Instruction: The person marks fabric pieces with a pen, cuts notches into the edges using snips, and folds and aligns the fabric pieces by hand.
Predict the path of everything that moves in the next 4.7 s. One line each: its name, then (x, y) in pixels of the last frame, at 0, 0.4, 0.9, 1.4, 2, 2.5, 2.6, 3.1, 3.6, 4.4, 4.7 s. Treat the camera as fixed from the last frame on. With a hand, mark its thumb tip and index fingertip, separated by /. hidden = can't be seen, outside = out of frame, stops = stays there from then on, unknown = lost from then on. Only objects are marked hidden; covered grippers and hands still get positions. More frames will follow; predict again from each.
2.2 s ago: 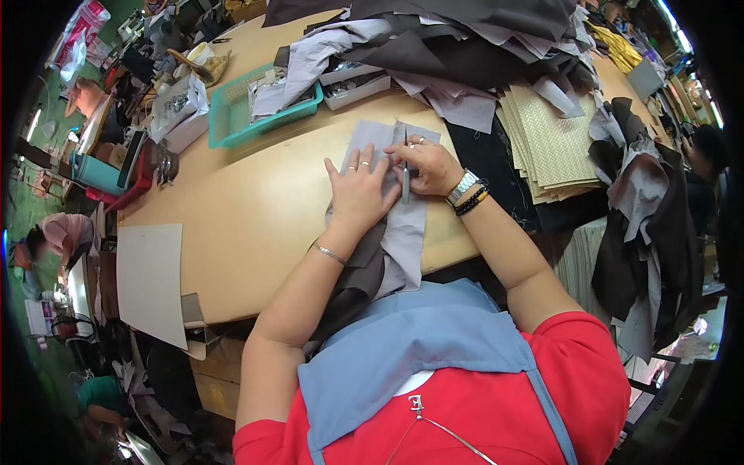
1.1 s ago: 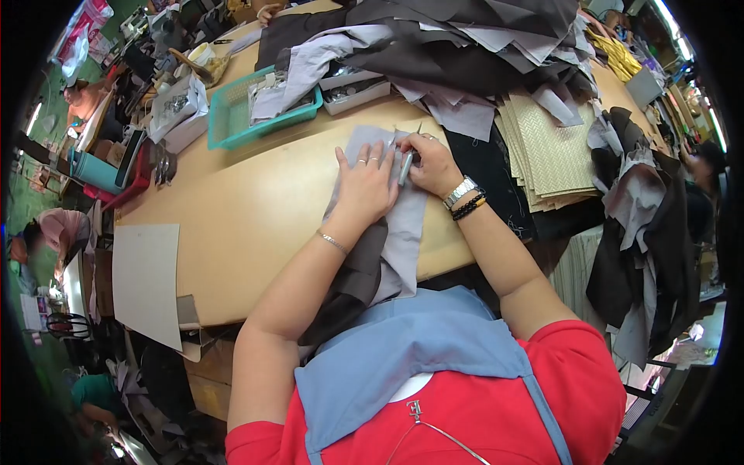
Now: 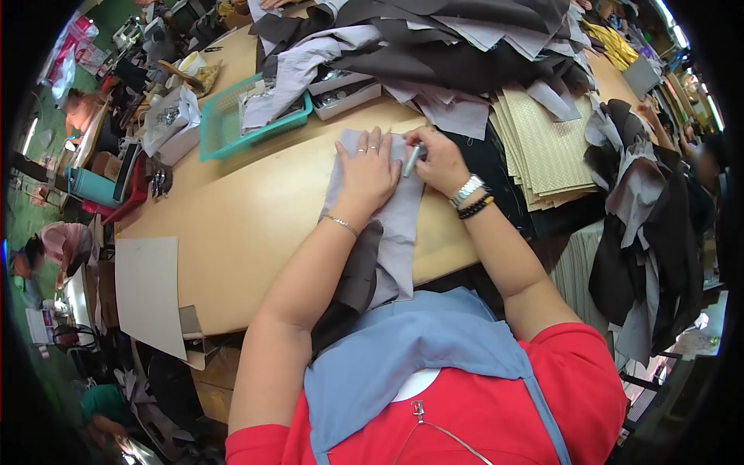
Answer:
lavender and dark brown sewn fabric piece: (373, 235) (375, 241) (373, 242) (372, 243) (372, 244) (371, 244) (372, 244) (372, 244) (372, 256) (366, 253) (366, 253)
gray-handled pen-like awl: (412, 159) (444, 161) (481, 164) stops
left hand: (395, 163)/(384, 134) (387, 201)/(376, 164) (389, 202)/(374, 168) (387, 201)/(371, 176) (381, 207)/(372, 190) (382, 206)/(373, 185) (383, 206)/(373, 185) (378, 222)/(368, 211) (371, 243)/(362, 236) (368, 252)/(353, 240) (368, 252)/(353, 240)
right hand: (411, 153)/(412, 142) (465, 151)/(460, 131) (399, 159)/(388, 149) (395, 173)/(382, 167) (396, 171)/(385, 163) (396, 172)/(382, 167) (394, 179)/(380, 175) (396, 191)/(378, 188) (399, 203)/(374, 198) (392, 234)/(365, 232) (396, 231)/(366, 236)

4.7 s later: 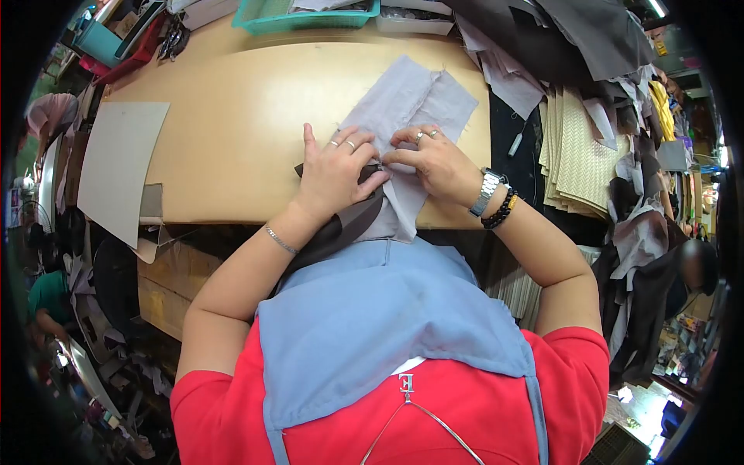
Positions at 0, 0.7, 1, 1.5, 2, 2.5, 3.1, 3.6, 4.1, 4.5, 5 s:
left hand: (382, 177)/(370, 158) (377, 178)/(370, 161) (377, 178)/(380, 162) (388, 175)/(385, 157) (420, 162)/(416, 121) (427, 160)/(414, 120) (436, 151)/(425, 109) (440, 148)/(428, 107) (445, 146)/(433, 99) (429, 168)/(426, 116) (430, 168)/(425, 117)
right hand: (418, 165)/(387, 159) (408, 176)/(385, 162) (413, 170)/(399, 141) (432, 132)/(429, 103) (424, 140)/(419, 112) (435, 117)/(440, 93) (452, 98)/(445, 85) (454, 99)/(447, 87) (451, 99)/(446, 78) (449, 105)/(437, 90) (446, 111)/(433, 98)

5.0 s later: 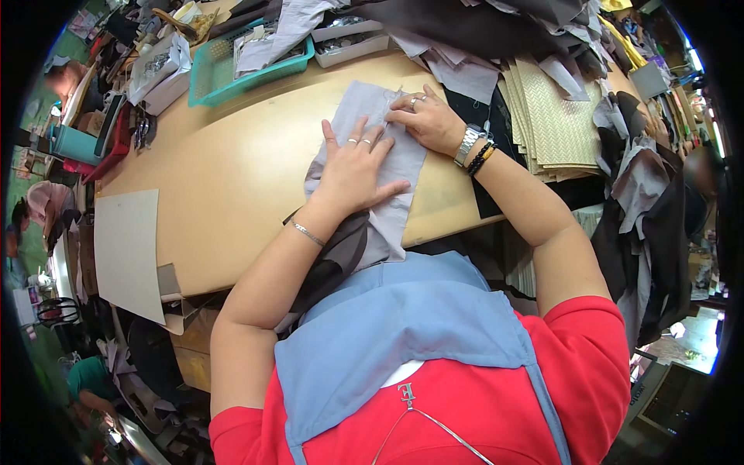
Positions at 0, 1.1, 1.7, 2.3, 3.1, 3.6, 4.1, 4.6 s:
lavender and dark brown sewn fabric piece: (362, 209) (357, 212) (352, 224) (348, 218) (189, 232) (213, 226) (278, 202) (300, 184)
left hand: (405, 185)/(387, 138) (405, 205)/(379, 161) (361, 235)/(345, 185) (325, 205)/(329, 199) (106, 217)/(112, 209) (133, 183)/(143, 171) (317, 243)/(300, 193) (311, 218)/(306, 202)
right hand: (406, 124)/(389, 116) (414, 119)/(398, 101) (422, 166)/(425, 134) (436, 170)/(436, 146) (388, 204)/(389, 170) (294, 183)/(291, 179) (408, 185)/(409, 155) (426, 94)/(426, 84)

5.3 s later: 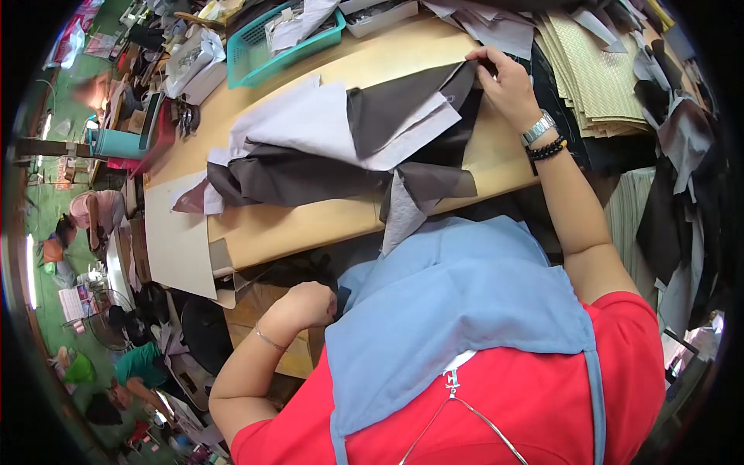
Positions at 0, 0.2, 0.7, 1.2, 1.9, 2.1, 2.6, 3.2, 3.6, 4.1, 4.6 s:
lavender and dark brown sewn fabric piece: (349, 149) (350, 145) (330, 136) (331, 139) (334, 143) (326, 148) (330, 145) (338, 150) (327, 144) (348, 127) (391, 102)
left hand: (327, 315)/(327, 313) (367, 228)/(372, 202) (326, 113)/(332, 112) (364, 151)/(359, 149) (405, 159)/(392, 155) (393, 158)/(387, 158) (397, 152)/(393, 163) (362, 150)/(366, 169) (312, 125)/(332, 124) (346, 94)/(347, 56) (365, 46)/(365, 32)
right hand: (477, 65)/(470, 55) (471, 57)/(463, 45) (448, 111)/(450, 89) (396, 124)/(400, 97) (401, 182)/(409, 163) (408, 152)/(405, 145) (398, 142)/(396, 149) (410, 136)/(412, 142) (419, 175)/(434, 139) (440, 126)/(420, 98) (481, 5)/outside

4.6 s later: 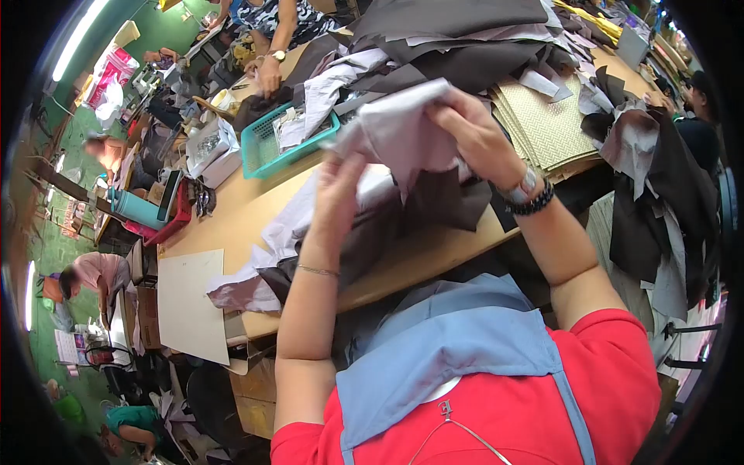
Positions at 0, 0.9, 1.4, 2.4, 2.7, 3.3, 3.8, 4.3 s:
lavender and dark brown sewn fabric piece: (378, 192) (243, 348) (385, 254) (387, 253) (384, 247) (387, 252) (390, 268) (388, 272)
left hand: (357, 150)/(356, 139) (219, 250)/(218, 248) (364, 170)/(367, 160) (375, 207)/(383, 201) (366, 201)/(356, 193) (378, 203)/(375, 194) (403, 233)/(369, 193) (406, 232)/(368, 192)
right hand: (430, 112)/(406, 103) (240, 275)/(212, 250) (421, 176)/(414, 175) (395, 173)/(385, 167) (408, 170)/(415, 154) (406, 211)/(412, 199) (399, 252)/(404, 235) (404, 212)/(389, 204)

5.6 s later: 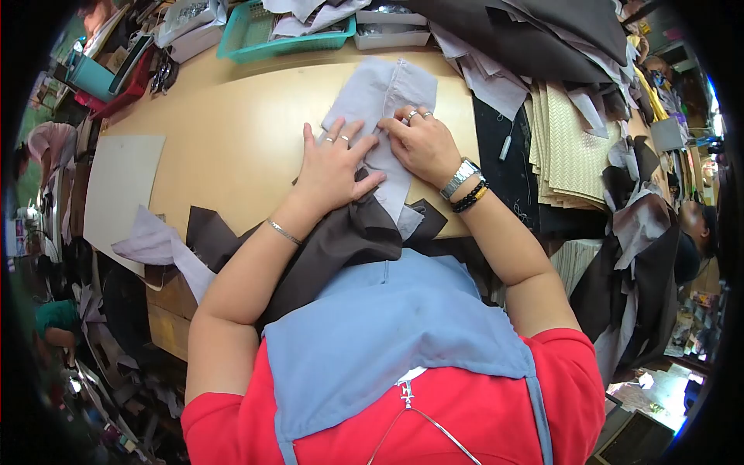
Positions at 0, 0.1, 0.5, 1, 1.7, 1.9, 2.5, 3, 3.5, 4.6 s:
gray-handled pen-like awl: (506, 145) (506, 145) (507, 141) (494, 113) (409, 118) (404, 115) (417, 72) (439, 75) (412, 87) (417, 47)
left hand: (379, 176)/(371, 138) (380, 176)/(369, 135) (382, 171)/(374, 126) (387, 170)/(374, 124) (388, 169)/(374, 124) (389, 168)/(375, 123) (388, 168)/(377, 124) (396, 166)/(380, 118) (403, 162)/(383, 112) (403, 162)/(384, 112)
right hand: (394, 138)/(385, 124) (394, 137)/(386, 123) (513, 139)/(503, 125) (497, 116)/(497, 109) (394, 123)/(397, 112) (394, 116)/(396, 106) (407, 80)/(415, 74) (423, 80)/(428, 71) (404, 96)/(407, 88) (414, 57)/(420, 50)

